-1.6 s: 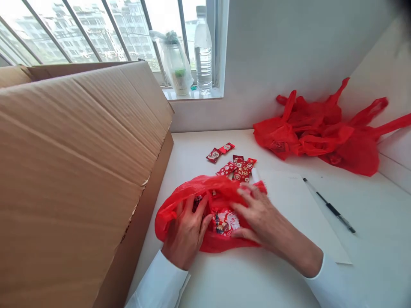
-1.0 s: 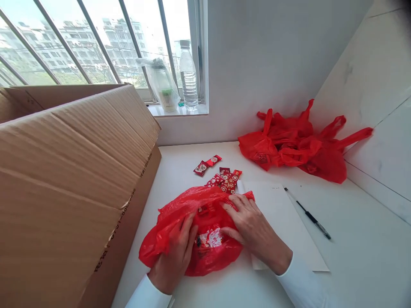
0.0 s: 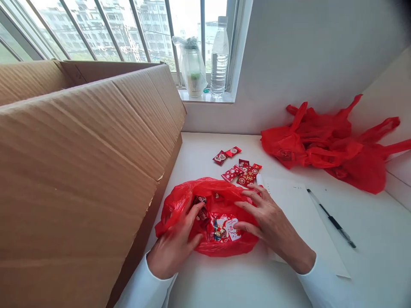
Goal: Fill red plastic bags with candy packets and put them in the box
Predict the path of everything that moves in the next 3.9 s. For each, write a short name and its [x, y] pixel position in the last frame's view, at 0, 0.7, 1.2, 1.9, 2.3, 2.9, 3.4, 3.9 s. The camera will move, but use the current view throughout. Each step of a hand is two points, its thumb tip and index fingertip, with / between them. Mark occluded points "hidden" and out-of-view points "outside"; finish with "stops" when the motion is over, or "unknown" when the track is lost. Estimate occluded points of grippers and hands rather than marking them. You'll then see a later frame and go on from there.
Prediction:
red plastic bag: [212, 217] [201, 216] [216, 227] [232, 228] hidden hidden hidden hidden
red candy packet with white dots: [231, 174] [226, 172] [215, 211] [224, 214] hidden hidden hidden hidden
left hand: [194, 230]/[203, 203] [211, 259]/[227, 250] [192, 214]/[193, 202] unknown
right hand: [237, 220]/[234, 205] [226, 175]/[221, 175] [220, 216]/[207, 204] [310, 194]/[296, 164] [369, 209]/[363, 155] unknown

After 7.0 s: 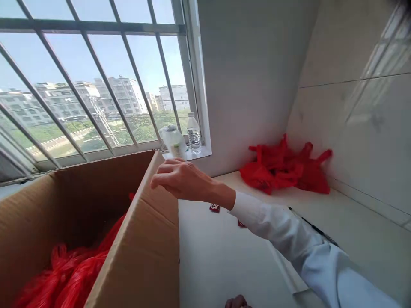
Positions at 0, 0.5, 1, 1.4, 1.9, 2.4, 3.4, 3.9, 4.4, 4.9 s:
red plastic bag: [258, 175] [258, 173] [232, 188] [237, 261] [239, 257] [244, 255] [253, 257] [245, 252] [262, 263] [257, 252]
right hand: [163, 181]/[154, 189] [264, 170]/[266, 167] [248, 189]/[246, 187] [261, 267]/[251, 254] [258, 253]/[256, 260] [272, 234]/[261, 224] [292, 249]/[280, 252] [279, 262]/[273, 266] [291, 275]/[268, 245] [275, 248]/[276, 251]

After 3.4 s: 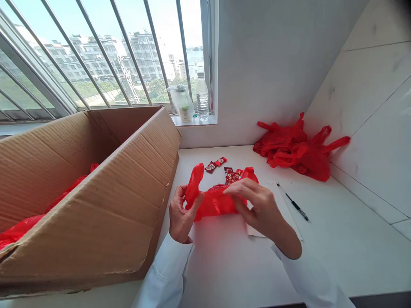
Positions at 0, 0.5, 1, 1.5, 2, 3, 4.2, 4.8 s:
red plastic bag: [217, 200] [215, 199] [227, 210] [223, 202] [222, 207] [220, 203] [215, 211] [210, 209]
small bright red candy packet: [239, 173] [239, 173] [239, 173] [239, 173] [239, 173] [239, 173] [246, 161] hidden
left hand: [201, 198]/[194, 195] [227, 226]/[237, 224] [208, 221]/[200, 226] [210, 201]/[211, 204] [219, 219]/[214, 224] [206, 199]/[210, 195] [199, 206]/[212, 188] [195, 204]/[208, 187]
right hand: [238, 192]/[228, 191] [234, 206]/[229, 209] [242, 218]/[233, 198] [239, 201]/[240, 204] unknown

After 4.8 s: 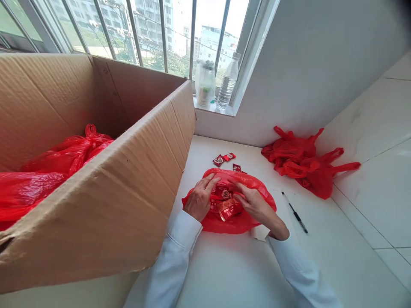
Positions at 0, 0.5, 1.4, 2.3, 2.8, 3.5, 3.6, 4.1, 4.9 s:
red plastic bag: [228, 204] [229, 203] [229, 206] [223, 202] [238, 203] [229, 211] [233, 210] [235, 199] [224, 206]
left hand: [204, 194]/[220, 179] [214, 198]/[217, 191] [225, 208]/[225, 203] [192, 206]/[200, 195] [246, 224]/[237, 223] [195, 243]/[210, 240] [193, 241]/[201, 226] [256, 189]/[232, 145] [254, 164]/[249, 176]
right hand: [235, 193]/[227, 182] [249, 212]/[243, 207] unknown

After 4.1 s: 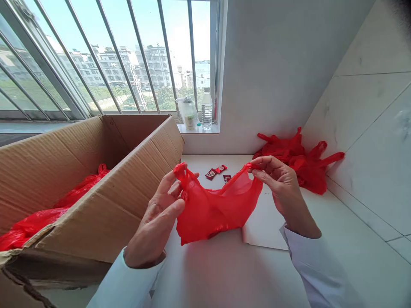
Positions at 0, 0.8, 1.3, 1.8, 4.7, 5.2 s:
red plastic bag: [217, 208] [213, 217] [222, 217] [219, 216] [126, 148] [126, 148]
red plastic bag: [315, 176] [315, 176] [315, 176] [315, 176] [315, 176] [313, 166]
left hand: [185, 196]/[185, 168] [213, 177]/[220, 186] [211, 201]/[219, 208] [212, 196]/[216, 199] unknown
right hand: [254, 170]/[254, 165] [222, 181]/[224, 184] [221, 178]/[209, 180] [217, 184]/[212, 187] [278, 172]/[279, 169] [299, 169]/[306, 162]

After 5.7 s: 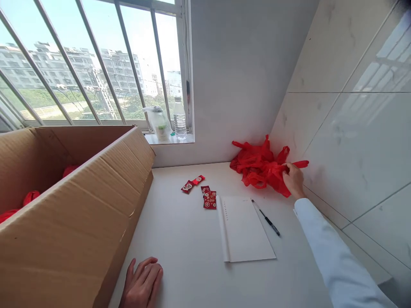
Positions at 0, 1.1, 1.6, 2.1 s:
red plastic bag: [281, 178] [199, 244] [194, 238] [197, 229]
right hand: [279, 168]/[279, 165] [201, 236]/[196, 232] [208, 224]/[203, 227] [227, 222]/[218, 207]

